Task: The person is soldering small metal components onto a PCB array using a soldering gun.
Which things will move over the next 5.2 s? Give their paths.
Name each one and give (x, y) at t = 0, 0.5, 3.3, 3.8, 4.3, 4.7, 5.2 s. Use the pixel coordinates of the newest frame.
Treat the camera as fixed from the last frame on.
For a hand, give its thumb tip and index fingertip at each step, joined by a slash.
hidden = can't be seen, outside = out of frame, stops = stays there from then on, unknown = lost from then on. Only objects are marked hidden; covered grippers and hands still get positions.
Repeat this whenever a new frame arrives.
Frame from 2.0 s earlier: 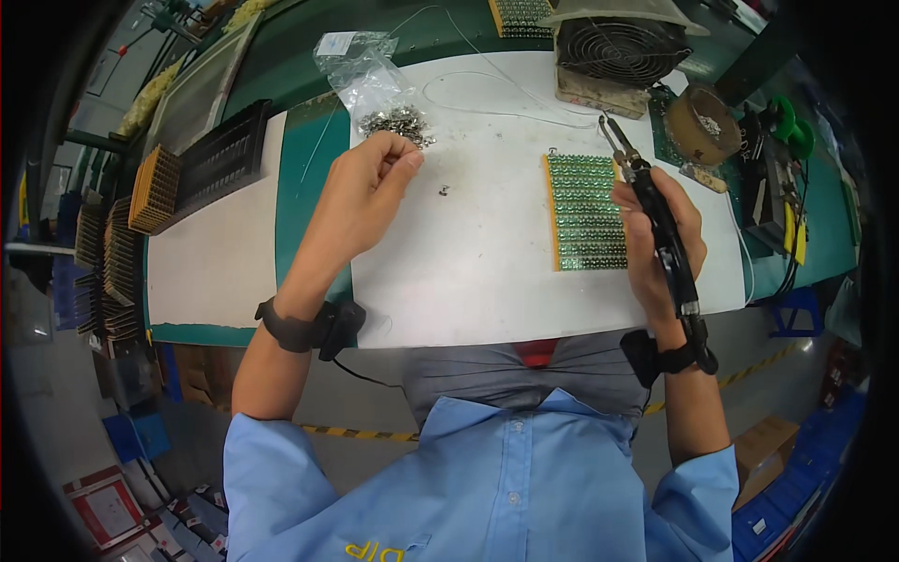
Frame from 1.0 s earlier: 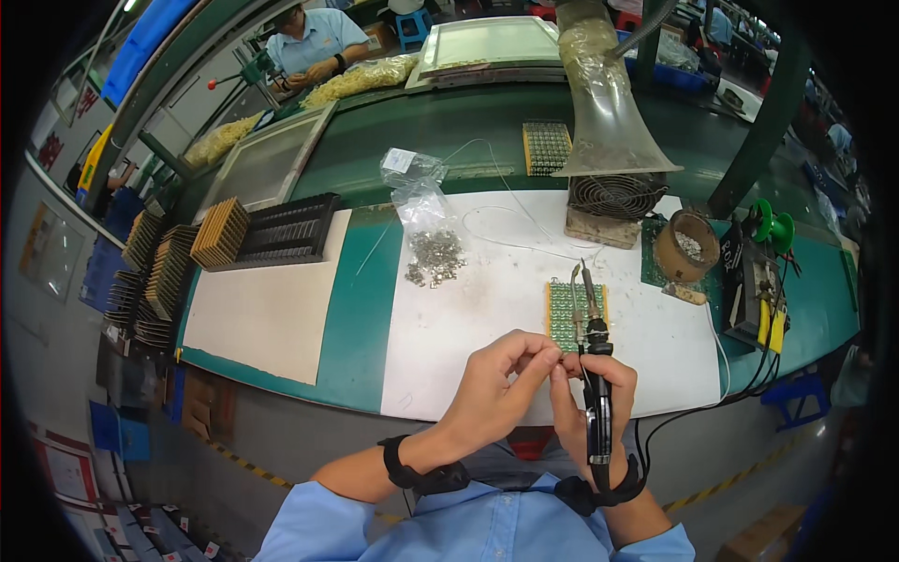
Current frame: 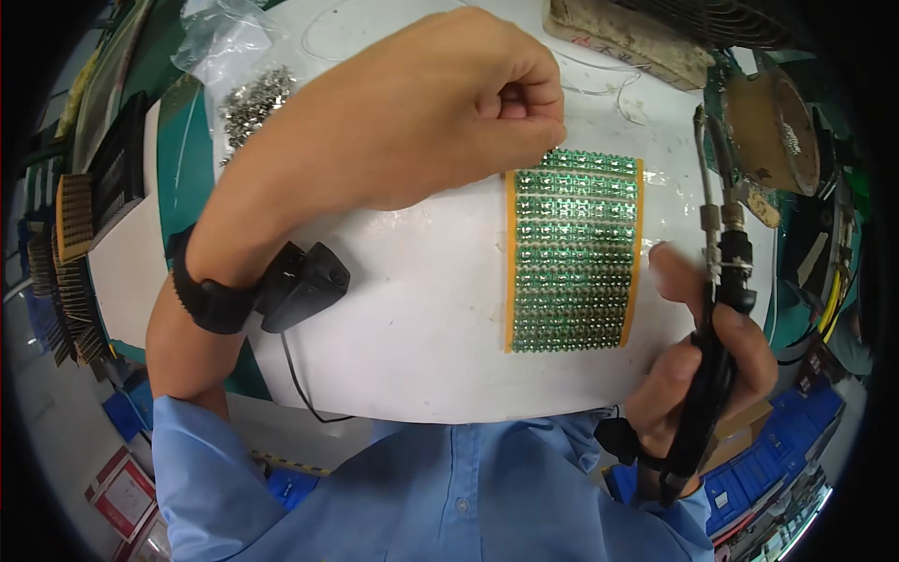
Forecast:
black soldering gun: (728, 302) (736, 291) (660, 309) (657, 306) (701, 317) (694, 351) (645, 340)
right hand: (668, 361)/(723, 295) (686, 377)/(734, 312) (615, 439)/(682, 324) (597, 442)/(679, 313) (664, 426)/(729, 335) (603, 374)/(655, 352) (562, 340)/(610, 359)

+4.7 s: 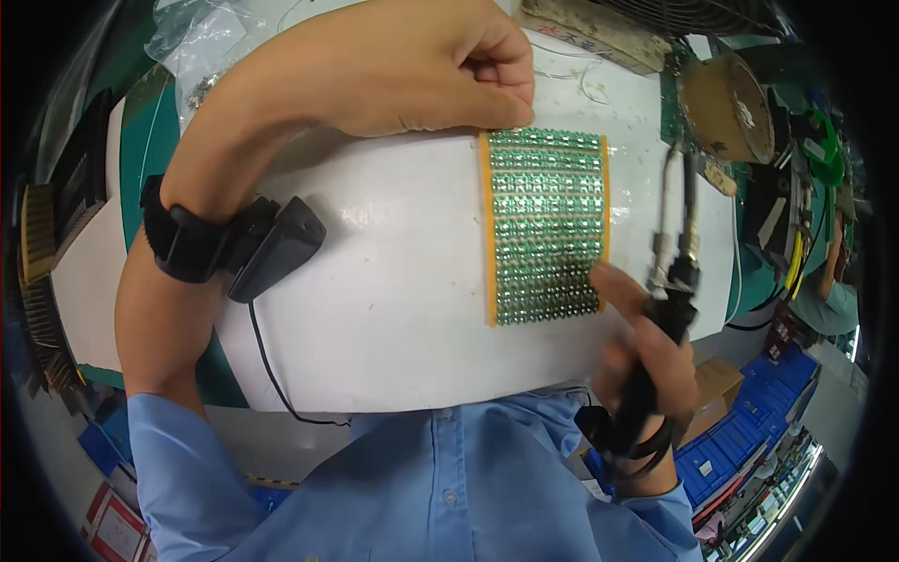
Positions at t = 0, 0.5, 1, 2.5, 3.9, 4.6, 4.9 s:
black soldering gun: (671, 306) (620, 305) (631, 309) (598, 361) (579, 368) (605, 366) (650, 340)
small metal contact: hidden hidden hidden (301, 229) (487, 370) (485, 382) (521, 322)
left hand: (530, 108)/(495, 120) (485, 302)/(519, 255) (473, 308)/(501, 274) (284, 222)/(289, 227) (468, 368)/(476, 356) (448, 377)/(452, 354) (503, 312)/(502, 285)
right hand: (585, 340)/(636, 309) (538, 314)/(590, 325) (568, 310)/(605, 324) (506, 380)/(568, 385) (478, 386)/(501, 415) (506, 417)/(547, 432) (530, 359)/(628, 366)

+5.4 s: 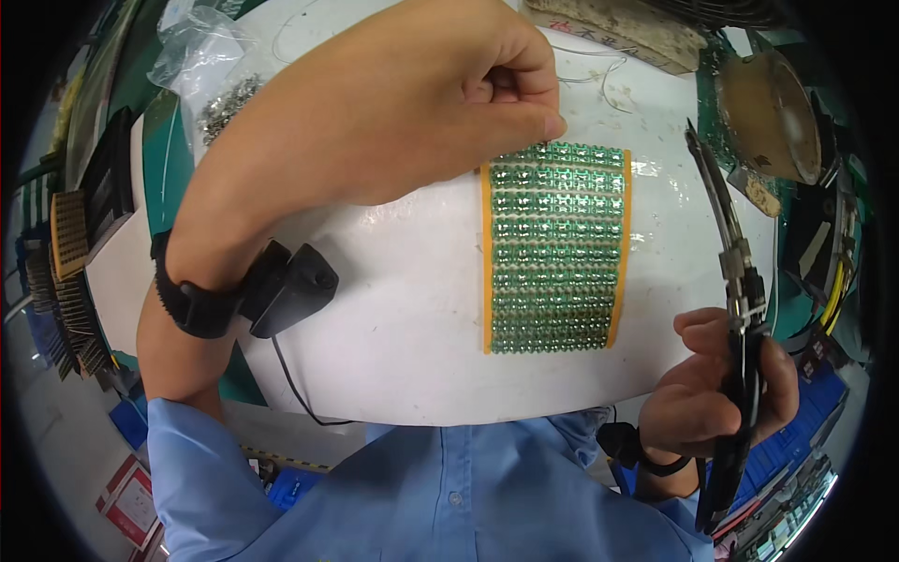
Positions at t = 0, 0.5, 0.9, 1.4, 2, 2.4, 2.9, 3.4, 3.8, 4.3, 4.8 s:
black soldering gun: (746, 323) (705, 326) (671, 310) (662, 299) (661, 302) (666, 308) (685, 321) (709, 321) (726, 291) (729, 315) (735, 288)
right hand: (722, 429)/(776, 324) (638, 413)/(739, 347) (600, 431)/(706, 330) (596, 442)/(688, 315) (648, 428)/(708, 330) (647, 437)/(707, 335) (665, 441)/(723, 361) (677, 424)/(741, 337) (710, 380)/(764, 265) (702, 368)/(765, 243) (711, 354)/(770, 233)

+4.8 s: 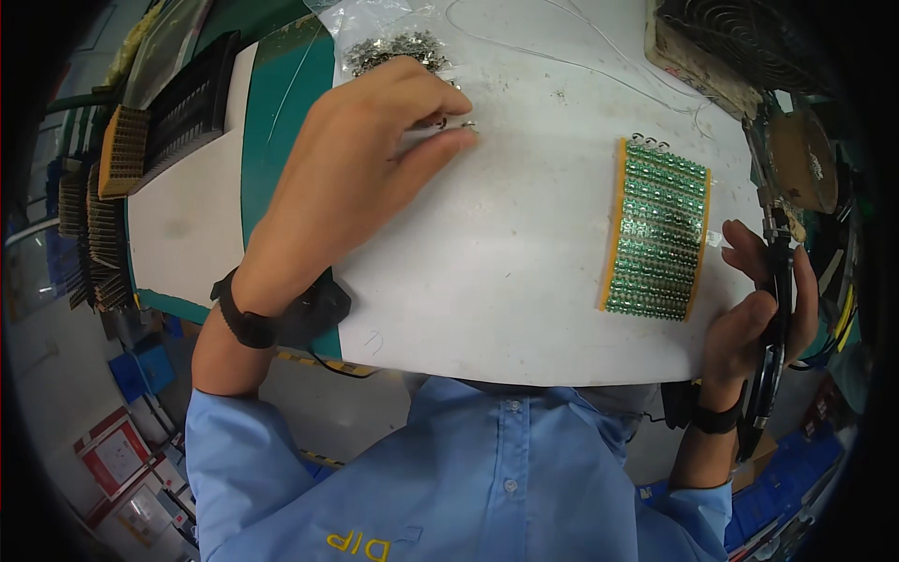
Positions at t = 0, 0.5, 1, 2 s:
black soldering gun: (778, 267) (776, 287) (776, 278) (747, 334)
small metal contact: hidden hidden (461, 134) (686, 337)
left hand: (454, 136)/(453, 119) (430, 118)/(436, 97) (450, 140)/(446, 126) (664, 341)/(673, 325)
right hand: (767, 308)/(799, 234) (753, 301)/(784, 230) (758, 310)/(794, 243) (670, 356)/(725, 353)

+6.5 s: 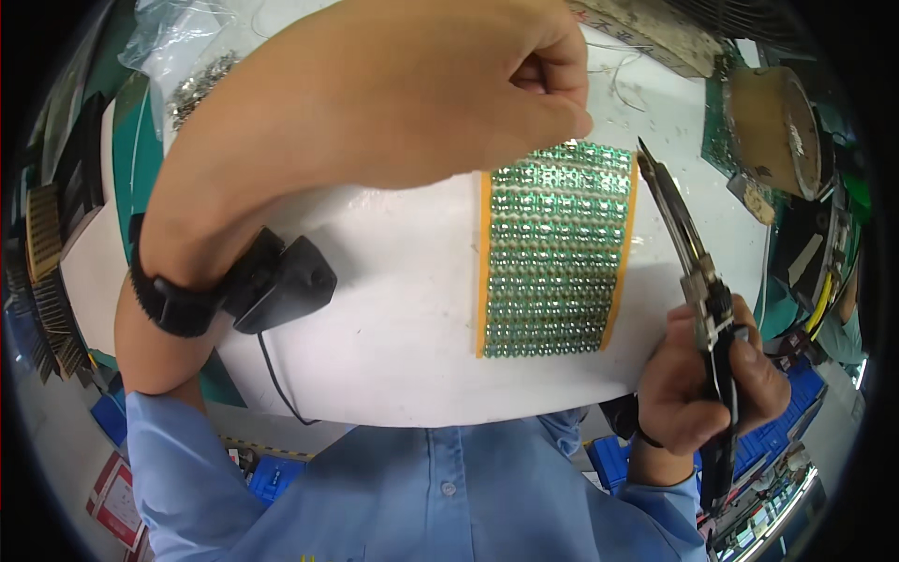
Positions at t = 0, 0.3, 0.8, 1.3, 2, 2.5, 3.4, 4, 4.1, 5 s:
black soldering gun: (716, 326) (730, 324) (736, 329) (623, 401) (752, 340) (757, 317) (685, 309) (682, 305) (683, 305) (689, 315)
small metal contact: hidden hidden hidden (525, 392) (612, 137) (608, 144) hidden hidden hidden hidden
right hand: (694, 419)/(756, 340) (714, 408)/(759, 301) (711, 369)/(772, 255) (529, 384)/(571, 444) (686, 368)/(753, 325) (708, 407)/(773, 322) (612, 427)/(707, 322) (606, 442)/(712, 319) (608, 445)/(715, 320) (646, 440)/(719, 339)

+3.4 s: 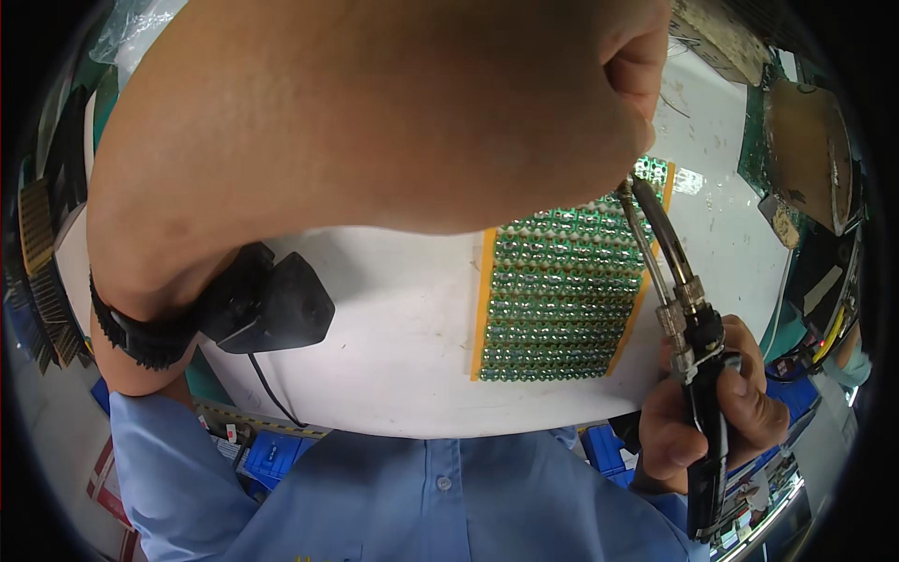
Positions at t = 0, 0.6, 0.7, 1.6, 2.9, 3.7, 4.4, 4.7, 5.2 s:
black soldering gun: (704, 348) (702, 344) (702, 344) (706, 353) (789, 354) (775, 359) (767, 375) (720, 457) (649, 484)
small metal contact: hidden hidden hidden hidden hidden hidden (222, 133) (265, 230) (529, 460)
right hand: (609, 458)/(726, 373) (601, 473)/(733, 374) (603, 476)/(736, 375) (642, 477)/(734, 390) (767, 411)/(809, 358) (763, 371)/(798, 341) (757, 387)/(805, 332) (657, 471)/(744, 421) (509, 444)/(577, 504)

